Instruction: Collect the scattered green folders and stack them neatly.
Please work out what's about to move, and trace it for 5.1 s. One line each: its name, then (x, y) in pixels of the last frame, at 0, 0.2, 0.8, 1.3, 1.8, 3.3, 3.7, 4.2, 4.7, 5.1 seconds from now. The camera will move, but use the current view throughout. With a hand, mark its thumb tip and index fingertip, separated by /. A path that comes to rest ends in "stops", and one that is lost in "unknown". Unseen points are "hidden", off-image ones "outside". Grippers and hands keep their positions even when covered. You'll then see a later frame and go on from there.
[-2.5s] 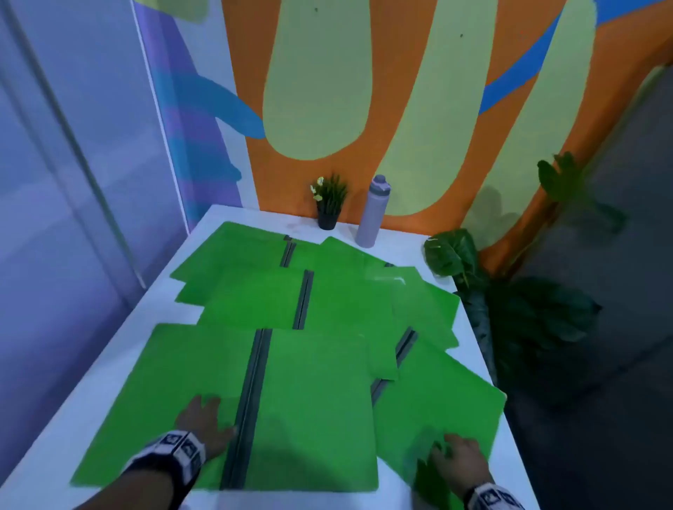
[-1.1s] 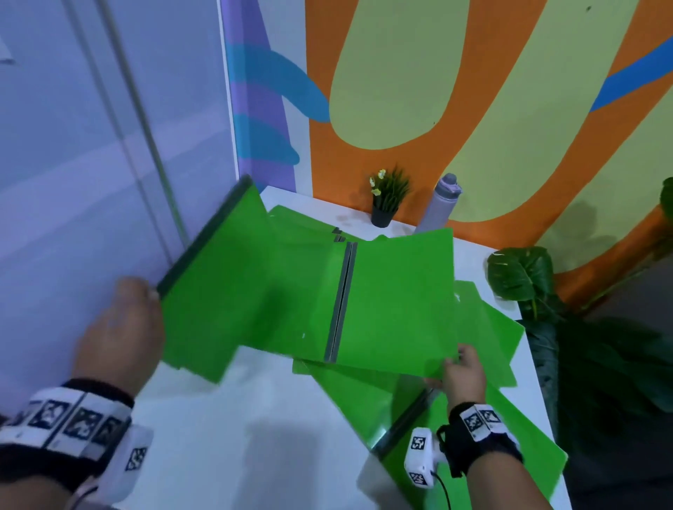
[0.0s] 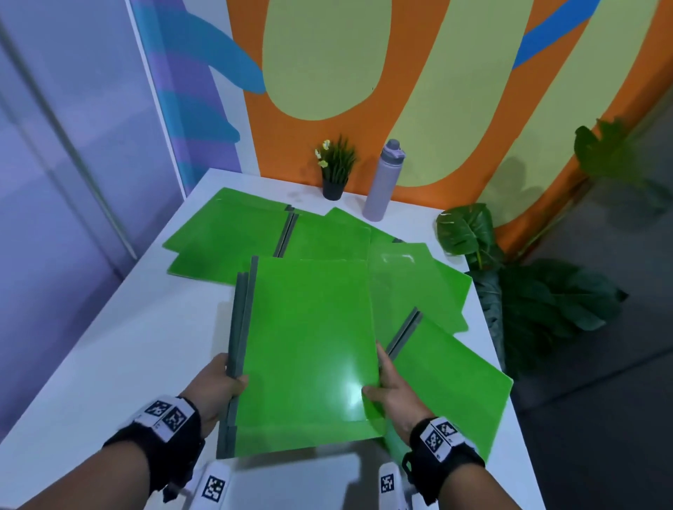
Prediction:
green folder with grey spine: (302, 363) (278, 365) (257, 378) (271, 392) (232, 327) hidden hidden hidden hidden hidden
green folder with grey spine: (310, 342) (284, 344) (262, 357) (275, 370) (236, 308) hidden hidden hidden hidden hidden
green folder with grey spine: (410, 352) (391, 356) (356, 365) (352, 366) (365, 246) (340, 321) (352, 310) (347, 293) (324, 340) (339, 350)
green folder with grey spine: (282, 244) (282, 244) (282, 244) (282, 244) (282, 244) (282, 244) (271, 233) (267, 264) (225, 343) (213, 356)
green folder with white scuff mark: (400, 286) (400, 286) (400, 286) (400, 286) (400, 286) hidden hidden (349, 371) (342, 415) (340, 438)
left hand: (245, 378)/(242, 368) (227, 377)/(228, 359) (197, 398)/(198, 381) (207, 419)/(211, 403) (192, 346)/(189, 328) (262, 327)/(247, 307) (281, 301)/(269, 273) (274, 358)/(270, 323) (233, 392)/(207, 377) (194, 385)/(194, 377)
right hand: (364, 392)/(372, 344) (380, 378)/(397, 359) (338, 401)/(347, 405) (348, 391)/(345, 398) (384, 277)/(384, 283) (394, 341)/(413, 327) (405, 334)/(422, 322) (399, 324)/(413, 311) (378, 357)/(393, 348) (392, 357)/(407, 337)

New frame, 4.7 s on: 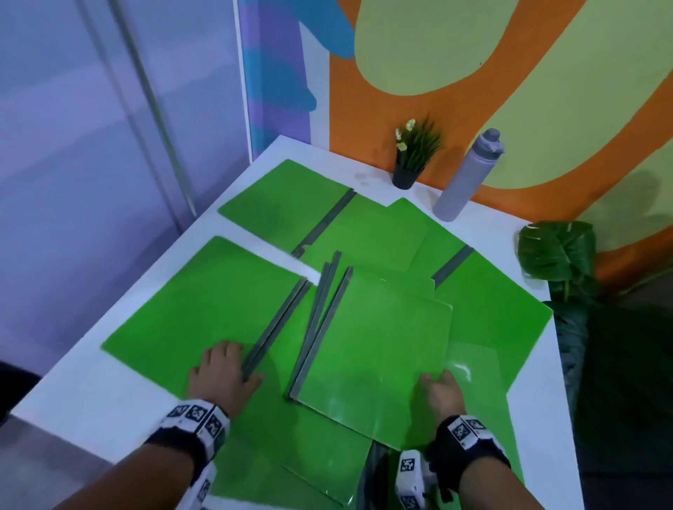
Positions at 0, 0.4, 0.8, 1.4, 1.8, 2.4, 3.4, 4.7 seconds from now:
green folder with grey spine: (373, 358) (386, 361) (420, 356) (406, 415) hidden hidden hidden hidden
green folder with grey spine: (263, 342) (249, 343) (215, 256) (314, 402) (403, 403) (403, 399) (377, 418) hidden
green folder with white scuff mark: (376, 447) (368, 471) (368, 471) (368, 471) (339, 481) (243, 420) (285, 350) (270, 332)
green folder with grey spine: (444, 276) (444, 276) (444, 276) (444, 276) (444, 276) (444, 276) (444, 276) (440, 294)
left hand: (262, 376)/(240, 353) (226, 360)/(228, 352) (132, 259)/(146, 222) (255, 379)/(249, 365) (288, 386)/(276, 359) (254, 401)/(234, 394) (201, 298)/(207, 291) (213, 335)/(202, 319)
right hand: (423, 379)/(442, 371) (442, 386)/(463, 365) (479, 391)/(504, 372) (434, 421)/(448, 406) (448, 414)/(478, 389) (450, 414)/(467, 401) (409, 410)/(413, 388) (376, 343)/(374, 327)

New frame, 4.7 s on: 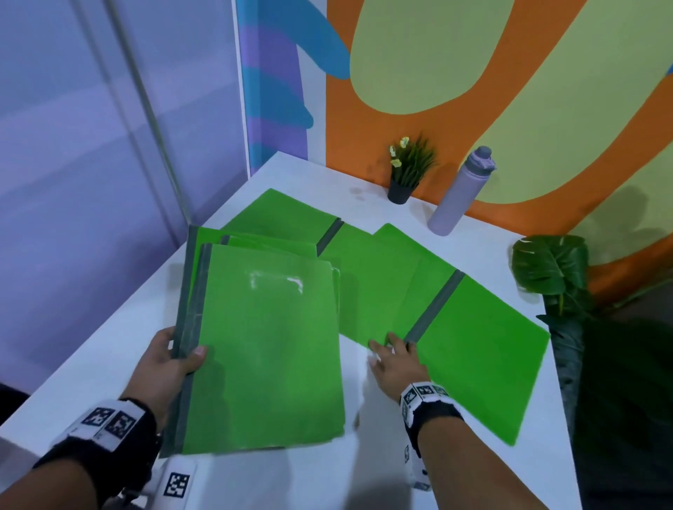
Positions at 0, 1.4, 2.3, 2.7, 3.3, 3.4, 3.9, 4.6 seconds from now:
green folder with white scuff mark: (263, 347) (383, 442) (308, 427) (306, 429) (316, 411) (312, 400) (311, 407) hidden
green folder with grey spine: (324, 242) (223, 392) hidden hidden hidden hidden hidden hidden
green folder with grey spine: (434, 308) (478, 415) (478, 415) (426, 418) (475, 398) (482, 376) (363, 325) (327, 387)
left hand: (206, 350)/(196, 334) (234, 396)/(237, 375) (246, 417)/(240, 402) (249, 420)/(237, 401) (248, 404)/(240, 378) (247, 397)/(241, 377) (249, 366)/(263, 390) (271, 389)/(257, 371)
right hand: (371, 358)/(370, 342) (466, 456)/(469, 427) (391, 424)/(390, 402) (412, 459)/(436, 444) (493, 443)/(494, 444) (519, 422)/(522, 421) (402, 386)/(387, 375) (360, 452)/(343, 414)

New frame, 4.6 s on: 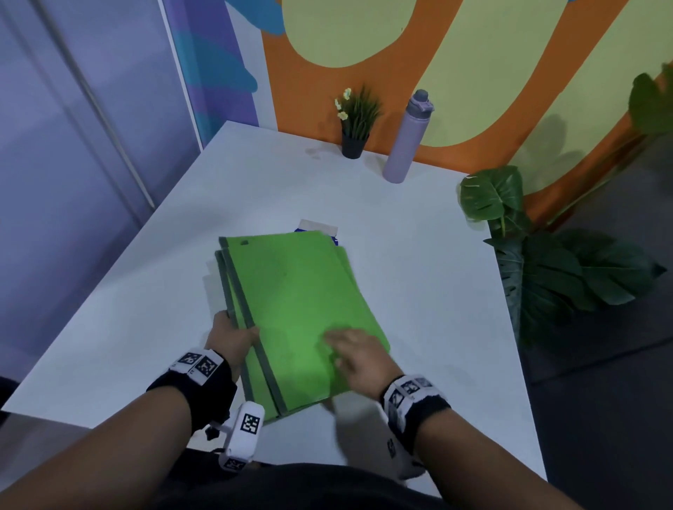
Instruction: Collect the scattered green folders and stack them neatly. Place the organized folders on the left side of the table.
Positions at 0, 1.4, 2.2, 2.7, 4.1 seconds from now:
green folder with grey spine: (305, 315) (321, 298) (315, 255) (315, 259) (251, 205)
left hand: (257, 330)/(241, 320) (276, 275)/(250, 240) (267, 294)/(254, 284) (216, 258)/(261, 274) (247, 238)/(241, 249)
right hand: (341, 363)/(323, 337) (392, 278)/(407, 237) (388, 293)/(387, 274) (374, 293)/(377, 271) (366, 355)/(362, 324)

